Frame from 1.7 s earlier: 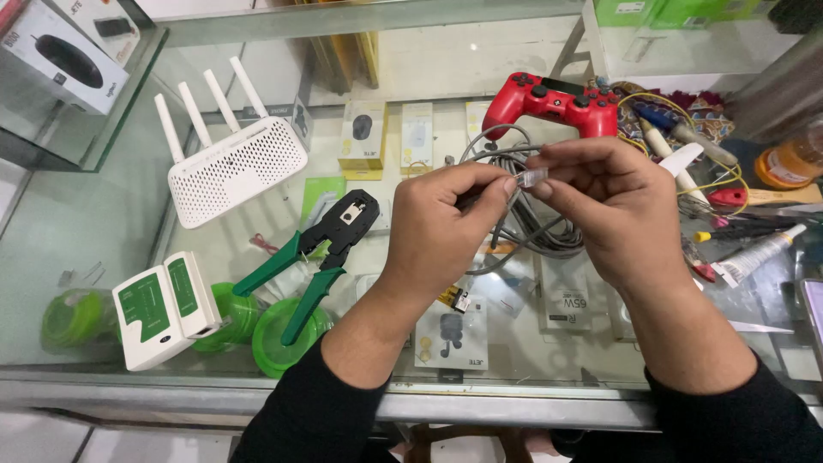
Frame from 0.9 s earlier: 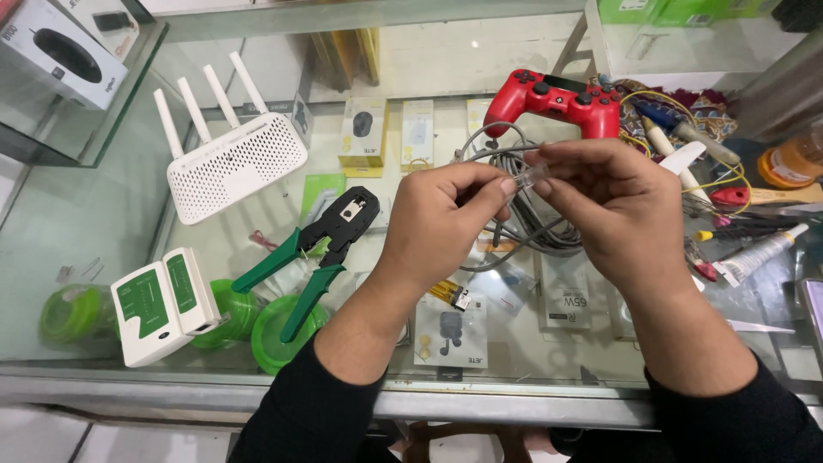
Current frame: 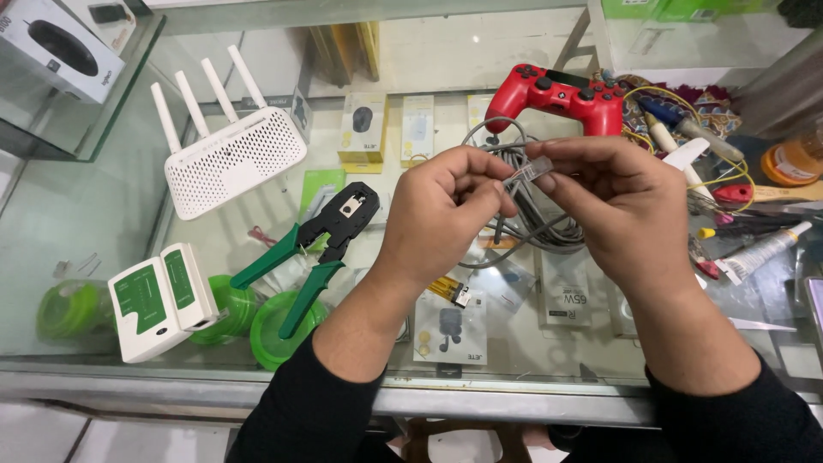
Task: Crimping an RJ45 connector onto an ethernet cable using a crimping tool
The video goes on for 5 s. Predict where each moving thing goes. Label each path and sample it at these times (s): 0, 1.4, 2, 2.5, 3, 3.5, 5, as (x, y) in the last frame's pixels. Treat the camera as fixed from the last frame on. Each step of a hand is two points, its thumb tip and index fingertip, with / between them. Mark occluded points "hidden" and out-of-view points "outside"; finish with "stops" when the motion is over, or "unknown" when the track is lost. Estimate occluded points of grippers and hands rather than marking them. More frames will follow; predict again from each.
gray ethernet cable: (530, 216) (531, 215) (531, 218) (537, 176) (535, 174) (526, 182) (527, 176)
clear RJ45 connector: (535, 168) (542, 166) (538, 169) (570, 166) (578, 200) (564, 219) (563, 209)
left hand: (495, 187)/(511, 179) (504, 184)/(512, 176) (505, 182)/(513, 176) (540, 195)/(536, 201) (534, 213)/(532, 229) (522, 221)/(524, 243) (532, 217)/(536, 228)
right hand: (539, 182)/(548, 151) (546, 178)/(560, 151) (539, 188)/(550, 154) (563, 183)/(586, 143) (573, 216)/(585, 183) (568, 230)/(565, 200) (557, 219)/(554, 200)

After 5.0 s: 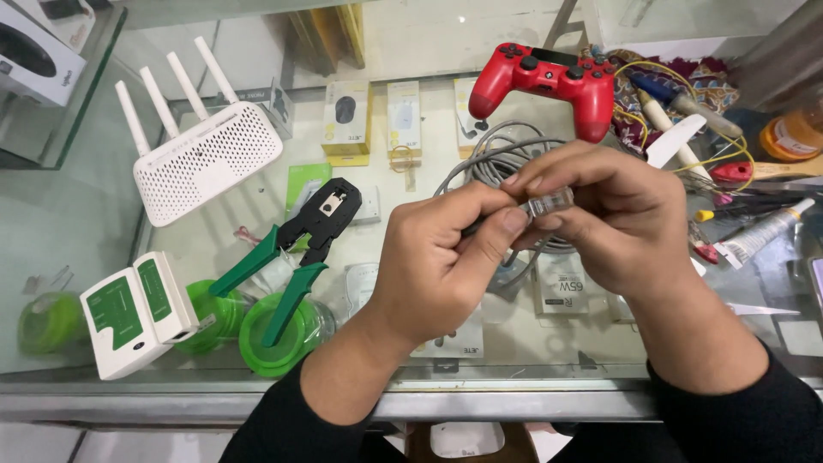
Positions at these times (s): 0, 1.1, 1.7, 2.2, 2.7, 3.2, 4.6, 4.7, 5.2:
gray ethernet cable: (508, 170) (523, 153) (524, 151) (521, 150) (530, 193) (524, 215) (452, 211) (475, 204) (544, 197)
clear RJ45 connector: (549, 203) (537, 228) (539, 232) (552, 202) (558, 176) (534, 181) (219, 69) (185, 67) (275, 67)
left hand: (514, 216)/(520, 226) (511, 211)/(525, 204) (511, 212)/(529, 203) (512, 214)/(538, 208) (512, 202)/(508, 187) (495, 192)/(500, 183) (233, 117)/(236, 108) (209, 114)/(212, 101) (294, 113)/(301, 98)
right hand: (543, 215)/(539, 193) (540, 215)/(509, 210) (542, 216)/(509, 212) (546, 215)/(523, 193) (553, 185)/(566, 152) (529, 183)/(534, 162) (505, 265)/(516, 251) (552, 245)/(552, 222) (638, 167)/(642, 149)

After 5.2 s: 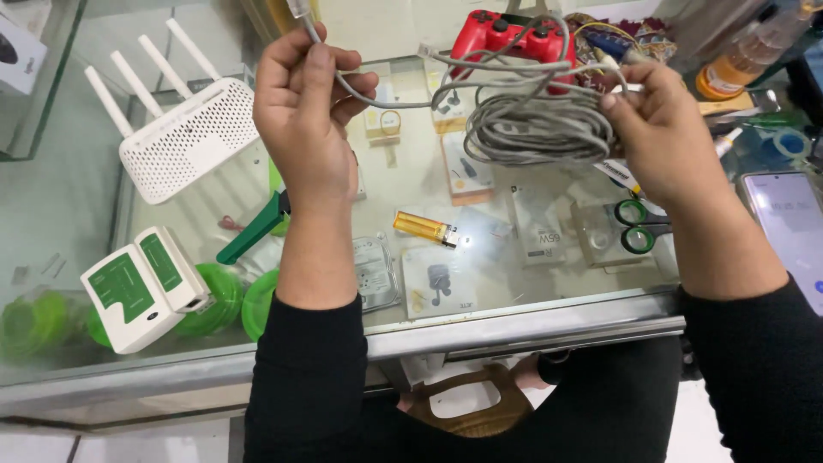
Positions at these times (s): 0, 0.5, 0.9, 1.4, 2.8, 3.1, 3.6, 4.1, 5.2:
gray ethernet cable: (534, 122) (447, 199) (475, 191) (523, 151) (510, 140) (509, 146) stops
clear RJ45 connector: (298, 6) (319, 5) (335, 4) (511, 58) (493, 82) stops
left hand: (318, 49)/(319, 38) (319, 54)/(327, 40) (333, 55)/(336, 47) (490, 88)/(492, 74) (488, 106)/(478, 117) (487, 108)/(477, 118) (487, 111)/(474, 119) stops
right hand: (605, 99)/(608, 83) (456, 188)/(449, 186) (422, 163)/(420, 180) (520, 89)/(514, 92) (514, 115)/(498, 135) (514, 116)/(497, 135) (513, 119)/(499, 134) (516, 117)/(501, 130) (521, 114)/(499, 122)

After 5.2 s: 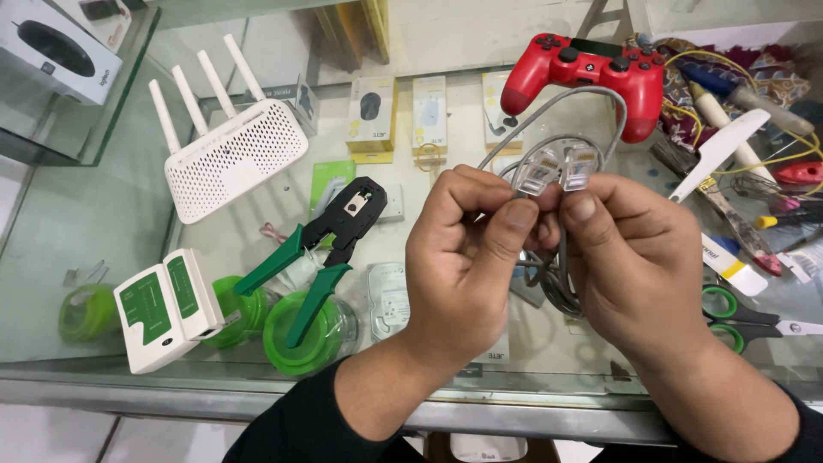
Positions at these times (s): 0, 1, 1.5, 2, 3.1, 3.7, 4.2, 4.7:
gray ethernet cable: (553, 244) (545, 263) (559, 257) (559, 255) (559, 268) (554, 281) (559, 260) (551, 251)
clear RJ45 connector: (536, 174) (527, 172) (550, 176) (501, 150) (514, 175) (517, 182) (528, 191) (512, 177)
left hand: (523, 210)/(509, 211) (492, 194)/(500, 197) (520, 198)/(522, 182) (486, 191)/(507, 186) (520, 208)/(543, 210) (505, 223)/(530, 190) (509, 231)/(546, 201) (482, 228)/(515, 200)
right hand: (575, 200)/(546, 201) (551, 214)/(573, 224) (563, 207)/(564, 218) (564, 199)/(596, 215) (515, 245)/(545, 270) (527, 235)/(546, 247) (561, 218)/(537, 230) (565, 221)/(540, 231)

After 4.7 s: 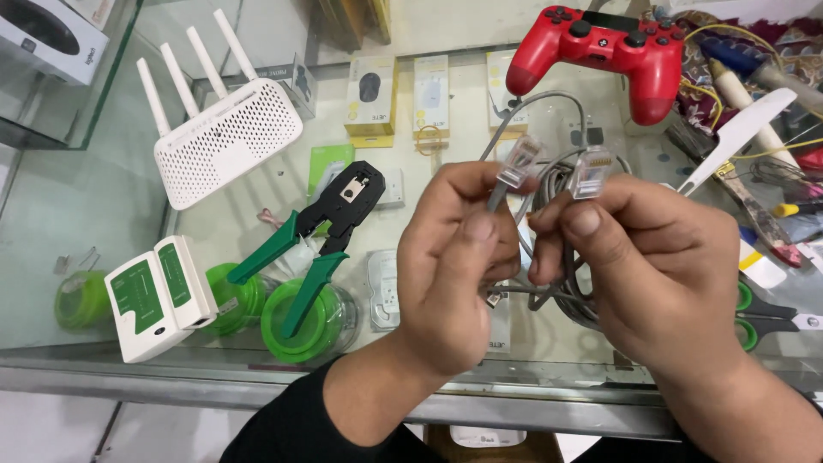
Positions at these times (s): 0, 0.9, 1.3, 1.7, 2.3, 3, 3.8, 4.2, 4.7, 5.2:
gray ethernet cable: (559, 244) (559, 248) (553, 251) (545, 238) (545, 234) (546, 234) (544, 234) stops
clear RJ45 connector: (518, 162) (552, 168) (551, 163) (554, 168) (560, 171) stops
left hand: (484, 219)/(522, 188) (534, 221)/(539, 200) (526, 214)/(527, 184) (536, 219)/(542, 192) (541, 220)/(544, 193) (539, 218)/(545, 193) (539, 221)/(549, 198) stops
right hand: (575, 211)/(547, 221) (585, 208)/(559, 215) (581, 206)/(555, 200) (581, 189)/(564, 224) (585, 199)/(566, 225) (585, 198)/(565, 227) (587, 200)/(567, 229) stops

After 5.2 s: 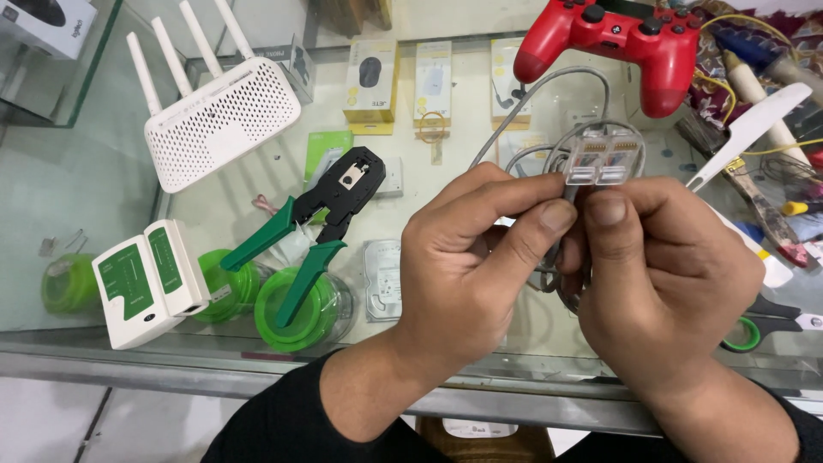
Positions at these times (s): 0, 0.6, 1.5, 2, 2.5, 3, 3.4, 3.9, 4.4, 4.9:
gray ethernet cable: (557, 229) (556, 230) (556, 229) (557, 230) (557, 230) (570, 257) (602, 265) (623, 274) (623, 250) (610, 245)
clear RJ45 connector: (585, 161) (583, 161) (583, 161) (585, 160) (583, 162) (556, 139) (589, 168) (619, 206) (805, 126) (742, 202)
left hand: (559, 212)/(567, 188) (559, 213)/(567, 188) (559, 213)/(567, 188) (558, 214)/(566, 189) (557, 214)/(564, 191) (532, 198)/(538, 174) (553, 219)/(564, 199) (579, 247)/(592, 230) (582, 254)/(600, 238) (576, 250)/(598, 234)
right hand: (610, 192)/(584, 224) (607, 192)/(585, 227) (607, 193)/(585, 225) (607, 192)/(583, 225) (607, 195)/(584, 227) (595, 138)/(576, 168) (620, 148)/(626, 136) (632, 230)/(629, 158) (817, 159)/outside (670, 197)/(665, 172)

